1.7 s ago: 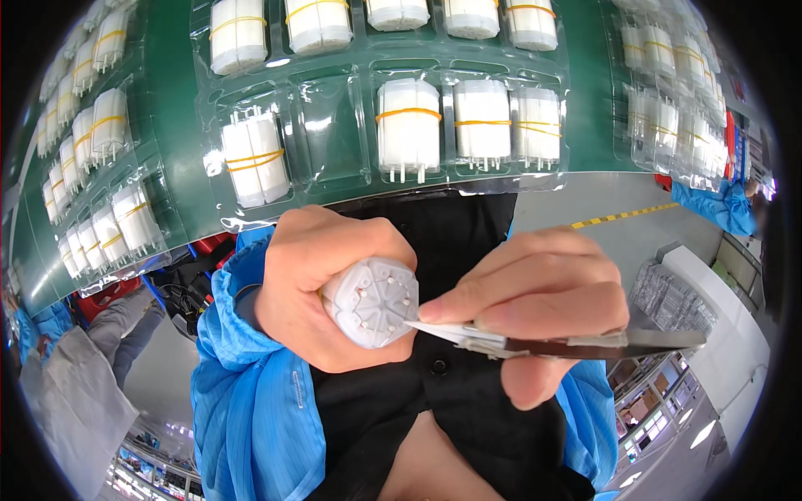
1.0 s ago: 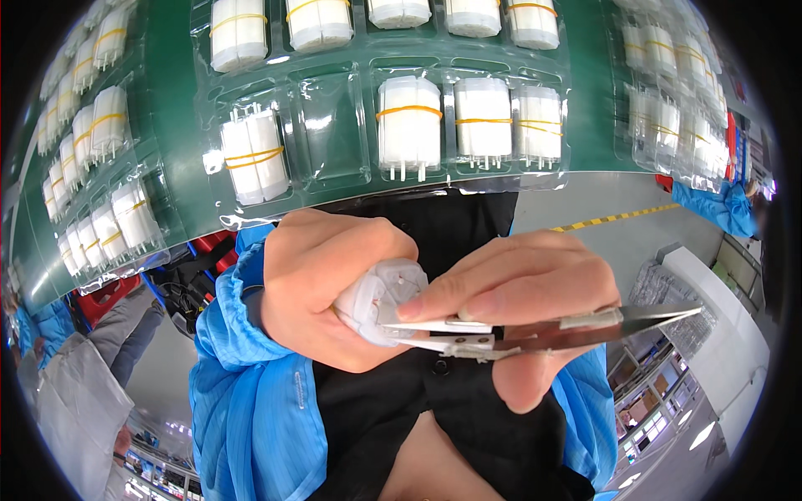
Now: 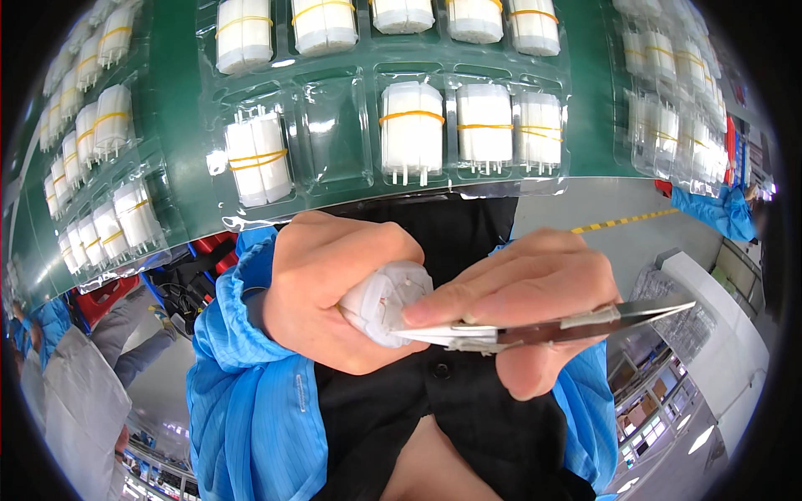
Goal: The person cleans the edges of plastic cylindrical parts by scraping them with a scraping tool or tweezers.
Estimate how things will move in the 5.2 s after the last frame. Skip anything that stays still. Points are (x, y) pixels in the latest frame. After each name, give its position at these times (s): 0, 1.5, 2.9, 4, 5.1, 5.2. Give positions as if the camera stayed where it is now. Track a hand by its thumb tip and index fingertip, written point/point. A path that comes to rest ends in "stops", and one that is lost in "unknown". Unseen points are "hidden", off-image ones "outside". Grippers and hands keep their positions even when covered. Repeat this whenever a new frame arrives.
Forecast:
bundle of white plastic parts with yellow rubber band: (387, 303) (397, 293) (396, 313) (402, 293) (400, 312) (399, 309)
metal tweezers with white tips: (543, 331) (557, 297) (555, 288) (562, 291) (557, 309) (557, 315)
left hand: (439, 316)/(414, 275) (462, 318)/(428, 253) (441, 321)/(434, 291) (442, 285)/(432, 246) (439, 319)/(440, 286) (439, 319)/(440, 286)
right hand: (505, 408)/(463, 315) (547, 378)/(510, 268) (519, 370)/(499, 267) (548, 348)/(515, 267) (505, 360)/(497, 287) (496, 362)/(493, 290)

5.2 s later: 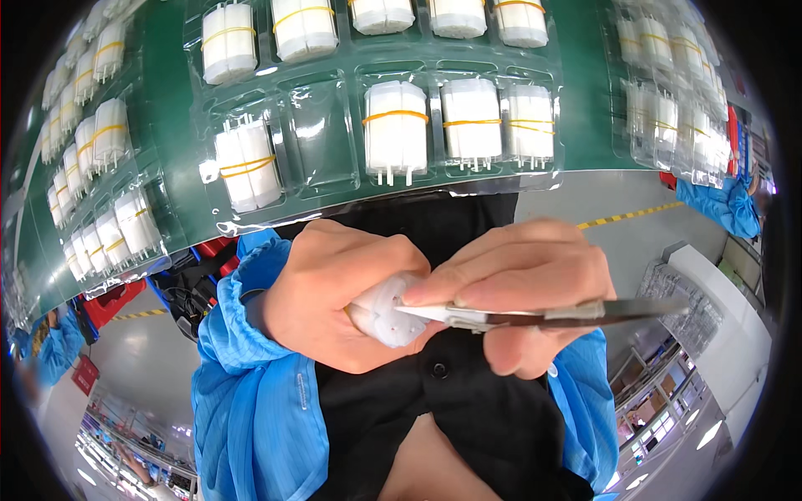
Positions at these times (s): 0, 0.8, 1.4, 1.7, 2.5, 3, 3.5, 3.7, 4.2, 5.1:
bundle of white plastic parts with yellow rubber band: (387, 311) (390, 289) (379, 300) (385, 299) (387, 306) (376, 301) (384, 292) (390, 278) (387, 321) (382, 293)
metal tweezers with white tips: (541, 317) (540, 274) (531, 302) (536, 319) (536, 328) (533, 326) (537, 318) (539, 312) (537, 293) (531, 282)
left hand: (429, 319)/(427, 287) (432, 312)/(430, 262) (434, 313)/(406, 259) (431, 328)/(409, 268) (427, 320)/(415, 283) (442, 322)/(408, 262) (427, 293)/(404, 258) (420, 286)/(405, 253) (433, 339)/(420, 298) (435, 334)/(410, 279)
right hand: (478, 365)/(472, 291) (500, 341)/(456, 254) (512, 372)/(477, 275) (503, 366)/(478, 289) (453, 385)/(447, 286) (507, 410)/(473, 303) (496, 375)/(461, 287) (471, 369)/(445, 285) (509, 343)/(489, 287) (451, 362)/(438, 265)

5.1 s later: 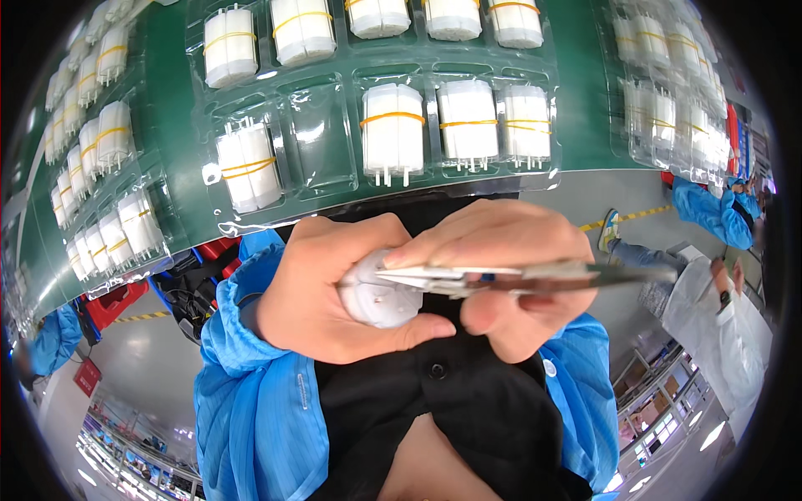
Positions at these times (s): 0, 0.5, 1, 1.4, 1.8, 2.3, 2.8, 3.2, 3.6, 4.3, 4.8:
bundle of white plastic parts with yellow rubber band: (380, 291) (363, 265) (402, 238) (407, 214) (404, 211) (414, 211) (349, 152) (338, 130) (326, 102) stops
bundle of white plastic parts with yellow rubber band: (392, 129) (392, 129) (392, 129) (392, 129) (392, 129) (392, 129) (392, 129) (392, 129) (349, 209) (369, 282) (371, 283)
metal tweezers with white tips: (526, 278) (555, 222) (554, 187) (555, 177) (557, 177) (566, 196) (582, 161) (573, 170) (595, 201) (528, 309) (520, 307)
left hand: (434, 333)/(409, 278) (424, 337)/(395, 275) (437, 324)/(423, 198) (452, 311)/(422, 186) (453, 306)/(414, 187) (460, 305)/(433, 184) (405, 220)/(357, 119) (413, 209)/(374, 99) (359, 396)/(329, 146) (424, 321)/(406, 266) (412, 310)/(396, 267)
right hand: (447, 358)/(434, 262) (609, 265)/(521, 181) (546, 257)/(506, 169) (570, 247)/(516, 162) (575, 247)/(519, 160) (559, 296)/(521, 171) (651, 189)/(554, 128) (582, 184)/(540, 146) (654, 230)/(567, 155) (487, 395)/(458, 284) (487, 383)/(473, 277)

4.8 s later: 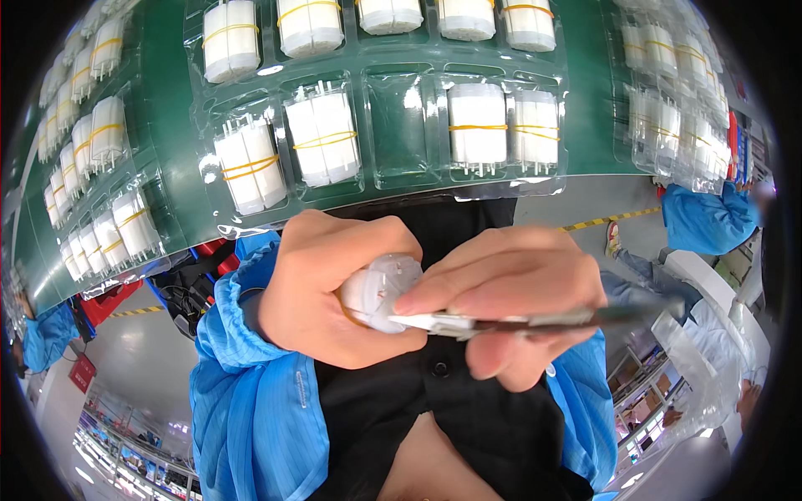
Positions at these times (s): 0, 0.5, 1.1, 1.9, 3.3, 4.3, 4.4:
bundle of white plastic parts with yellow rubber band: (381, 293) (394, 328) (403, 296) (384, 294) (407, 328) (417, 278) (412, 263)
metal tweezers with white tips: (533, 323) (542, 308) (561, 311) (540, 313) (571, 318) (563, 256) (554, 254)
left hand: (418, 316)/(404, 274) (421, 363)/(434, 322) (440, 338)/(440, 263) (431, 310)/(409, 259) (439, 343)/(431, 303) (445, 329)/(436, 258) (427, 319)/(437, 243)
right hand: (498, 395)/(488, 293) (521, 398)/(494, 295) (541, 410)/(513, 302) (521, 380)/(505, 281) (517, 346)/(485, 296) (624, 315)/(558, 209) (608, 303)/(543, 208)

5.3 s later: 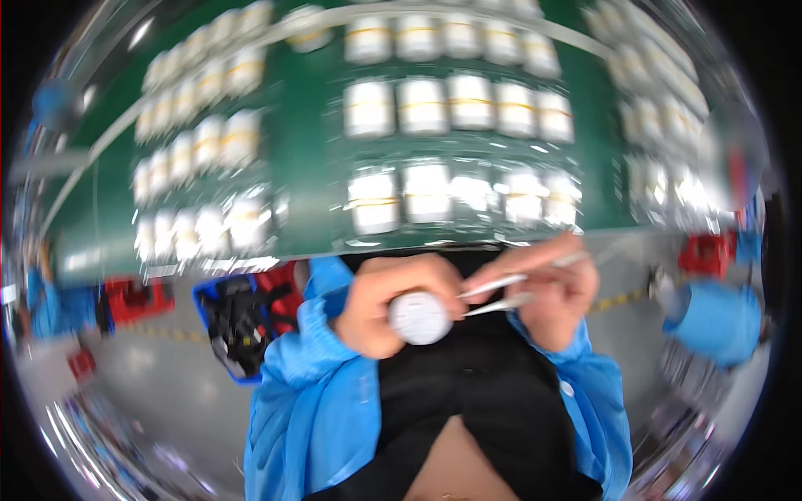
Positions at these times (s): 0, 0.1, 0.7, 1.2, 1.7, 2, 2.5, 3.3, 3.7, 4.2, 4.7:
bundle of white plastic parts with yellow rubber band: (420, 317) (407, 318) (398, 298) (416, 295) (376, 294) (243, 313) (206, 353) (409, 321) (410, 303) (400, 303) (407, 289)
metal tweezers with white tips: (526, 282) (524, 291) (563, 279) (560, 274) (607, 262) (619, 261) (638, 254) (627, 289) (617, 275) (605, 257) (608, 248)
left hand: (436, 317)/(455, 308) (431, 318)/(443, 310) (401, 323)/(423, 288) (427, 318)/(433, 283) (385, 308)/(390, 275) (260, 340)/(231, 292) (226, 366)/(182, 325) (412, 352)/(425, 304) (420, 335)/(432, 290) (416, 333)/(421, 287) (421, 320)/(430, 277)
right hand: (543, 295)/(513, 263) (528, 302)/(495, 280) (543, 310)/(535, 293) (541, 295)/(541, 282) (615, 259)/(586, 245) (654, 276)/(614, 236) (665, 284)/(645, 236) (653, 298)/(628, 272) (641, 278)/(613, 261) (632, 256)/(598, 244) (634, 246)/(603, 236)

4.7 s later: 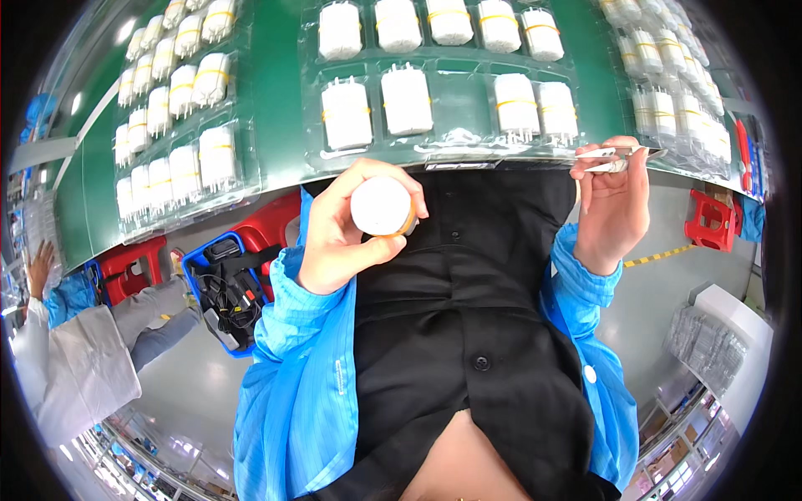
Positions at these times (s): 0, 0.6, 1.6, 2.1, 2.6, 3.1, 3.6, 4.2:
bundle of white plastic parts with yellow rubber band: (383, 207) (435, 200) (442, 199) (446, 233) (452, 242) (446, 211) (447, 204) (448, 241)
metal tweezers with white tips: (617, 158) (607, 136) (569, 153) (576, 168) (581, 183) (586, 181) (570, 167) (577, 172)
left hand: (404, 244)/(411, 191) (446, 238)/(461, 173) (487, 217)/(459, 164) (492, 246)/(486, 205) (489, 273)/(479, 226) (499, 260)/(480, 181) (480, 207)/(466, 165) (495, 271)/(480, 221)
right hand: (645, 155)/(609, 144) (652, 130)/(592, 125) (569, 201)/(527, 152) (578, 251)/(536, 153) (546, 247)/(520, 172) (603, 240)/(546, 170) (576, 212)/(528, 162) (577, 236)/(551, 150)

